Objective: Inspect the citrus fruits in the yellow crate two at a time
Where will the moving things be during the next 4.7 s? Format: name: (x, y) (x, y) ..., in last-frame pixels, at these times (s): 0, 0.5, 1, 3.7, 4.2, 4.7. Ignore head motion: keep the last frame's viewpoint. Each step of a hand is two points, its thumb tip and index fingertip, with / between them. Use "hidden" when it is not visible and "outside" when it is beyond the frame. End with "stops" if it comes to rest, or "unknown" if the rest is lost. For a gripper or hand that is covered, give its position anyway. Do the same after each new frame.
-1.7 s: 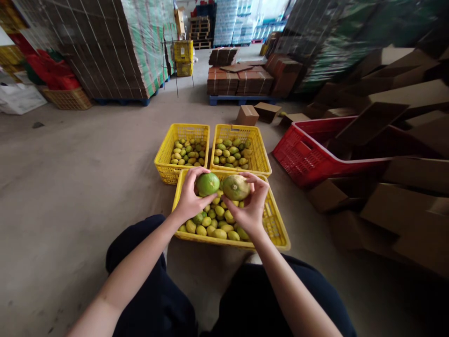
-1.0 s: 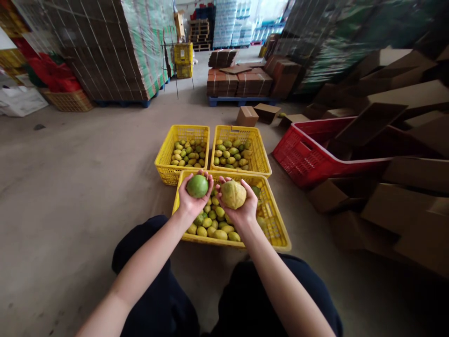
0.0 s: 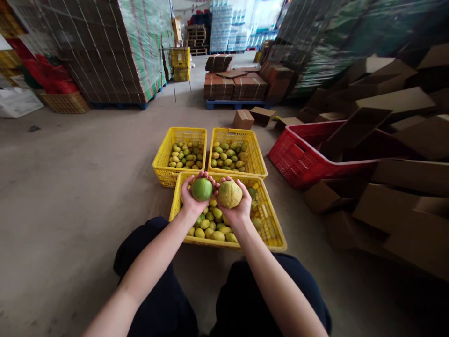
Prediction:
smooth green citrus fruit: (201, 189) (207, 208) (207, 188) hidden hidden hidden
wrinkled yellow citrus fruit: (229, 194) (244, 192) (253, 195) hidden hidden hidden
bumpy green citrus fruit: hidden hidden hidden (220, 192) (243, 206) (238, 185)
left hand: (196, 175)/(202, 173) (206, 199)/(210, 199) (192, 185)/(198, 186) unknown
right hand: (235, 180)/(231, 178) (249, 180)/(246, 178) (259, 183)/(255, 180) (222, 189)/(213, 189) (244, 192)/(241, 193) (245, 180)/(245, 180)

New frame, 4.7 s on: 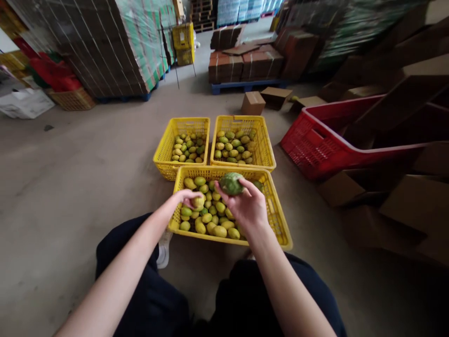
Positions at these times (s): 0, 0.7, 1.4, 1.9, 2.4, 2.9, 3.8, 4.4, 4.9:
bumpy green citrus fruit: (232, 183) (224, 187) (217, 185) (216, 185) (213, 196) (215, 194) (192, 184) (185, 192) (186, 188)
yellow-green citrus fruit: (198, 201) (189, 179) (191, 185) (191, 185) (196, 192) (192, 193) (184, 210) (207, 192) (206, 191)
left hand: (209, 194)/(203, 197) (197, 192)/(191, 169) (202, 196)/(194, 173) (202, 197)/(194, 174) (189, 175)/(204, 191) (188, 178)/(196, 184) (181, 173)/(192, 176) (175, 179)/(194, 185) (176, 170)/(193, 177)
right hand: (240, 178)/(239, 177) (226, 187)/(224, 177) (216, 193)/(219, 175) (216, 192)/(216, 176) (210, 187)/(213, 193) (216, 177)/(211, 187) (185, 217)/(182, 197) (201, 200)/(210, 183) (199, 199)/(209, 180)

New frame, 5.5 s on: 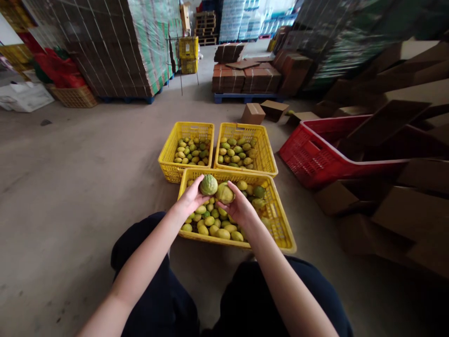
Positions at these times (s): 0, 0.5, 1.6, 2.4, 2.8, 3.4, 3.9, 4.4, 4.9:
yellow-green citrus fruit: (225, 194) (223, 196) (233, 194) (228, 197) (228, 199) (231, 200) stops
left hand: (204, 175)/(212, 178) (207, 176)/(210, 179) (199, 176)/(210, 178) (197, 177)/(204, 179) (196, 184)/(203, 179) (196, 177)/(201, 180) (201, 181)/(210, 181) (199, 182)/(207, 183) (198, 180)/(206, 184)
right hand: (226, 184)/(222, 185) (219, 187)/(219, 188) (237, 179)/(231, 184) (232, 183)/(229, 186) (234, 187)/(228, 189) (236, 189)/(233, 191) (237, 191)/(233, 192) stops

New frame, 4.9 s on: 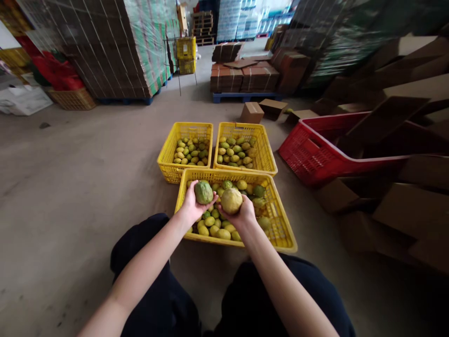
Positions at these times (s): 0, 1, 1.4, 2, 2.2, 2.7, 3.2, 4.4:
bumpy green citrus fruit: (203, 192) (204, 192) (203, 193) (202, 193) (205, 196) (205, 194) (204, 192) (211, 200)
left hand: (198, 181)/(205, 184) (198, 183)/(207, 183) (196, 183)/(203, 183) (197, 184)/(205, 183) (198, 186)/(207, 184) (199, 187)/(208, 185) (200, 188)/(209, 185) (205, 185)/(218, 194)

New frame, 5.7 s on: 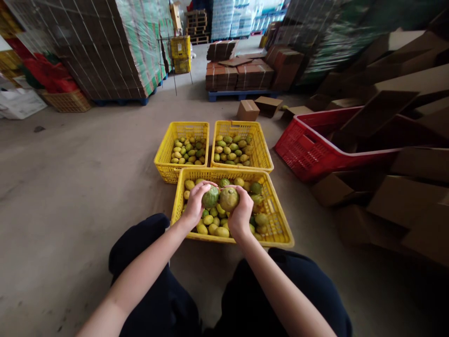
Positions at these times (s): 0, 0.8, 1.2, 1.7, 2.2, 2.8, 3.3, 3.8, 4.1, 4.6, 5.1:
bumpy green citrus fruit: (210, 197) (208, 196) (208, 193) (206, 186) (204, 187) (208, 182) (209, 181) (210, 180) (206, 179) (194, 185) (197, 186)
yellow-green citrus fruit: (229, 198) (226, 198) (225, 196) (226, 190) (231, 188) (232, 183) (234, 183) (233, 182) (232, 181) (234, 187) (232, 193)
left hand: (210, 186)/(216, 186) (207, 184)/(213, 186) (205, 179)/(210, 181) (201, 178)/(208, 178) (199, 178)/(209, 180) (217, 190)/(205, 173) (219, 192)/(207, 172) (221, 193)/(207, 171) (207, 175)/(206, 171) (190, 173)/(196, 175) (190, 177)/(199, 176)
right hand: (237, 188)/(227, 188) (233, 188)/(224, 189) (232, 185)/(226, 185) (229, 181)/(225, 183) (228, 183)/(236, 179) (222, 188)/(235, 174) (223, 188)/(240, 174) (222, 189)/(241, 176) (225, 187)/(237, 177) (232, 179)/(233, 179) (236, 178)/(233, 181)

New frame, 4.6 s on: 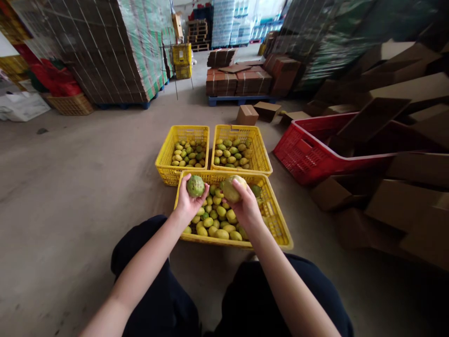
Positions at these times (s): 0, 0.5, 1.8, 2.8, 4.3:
bumpy green citrus fruit: (195, 186) (197, 187) (198, 189) (202, 194) (203, 188)
yellow-green citrus fruit: (234, 188) (231, 195) (234, 194) (233, 198) (227, 192)
left hand: (190, 175)/(196, 176) (191, 179)/(200, 177) (193, 177)/(199, 172) (199, 180)/(202, 178) (195, 183)/(203, 179)

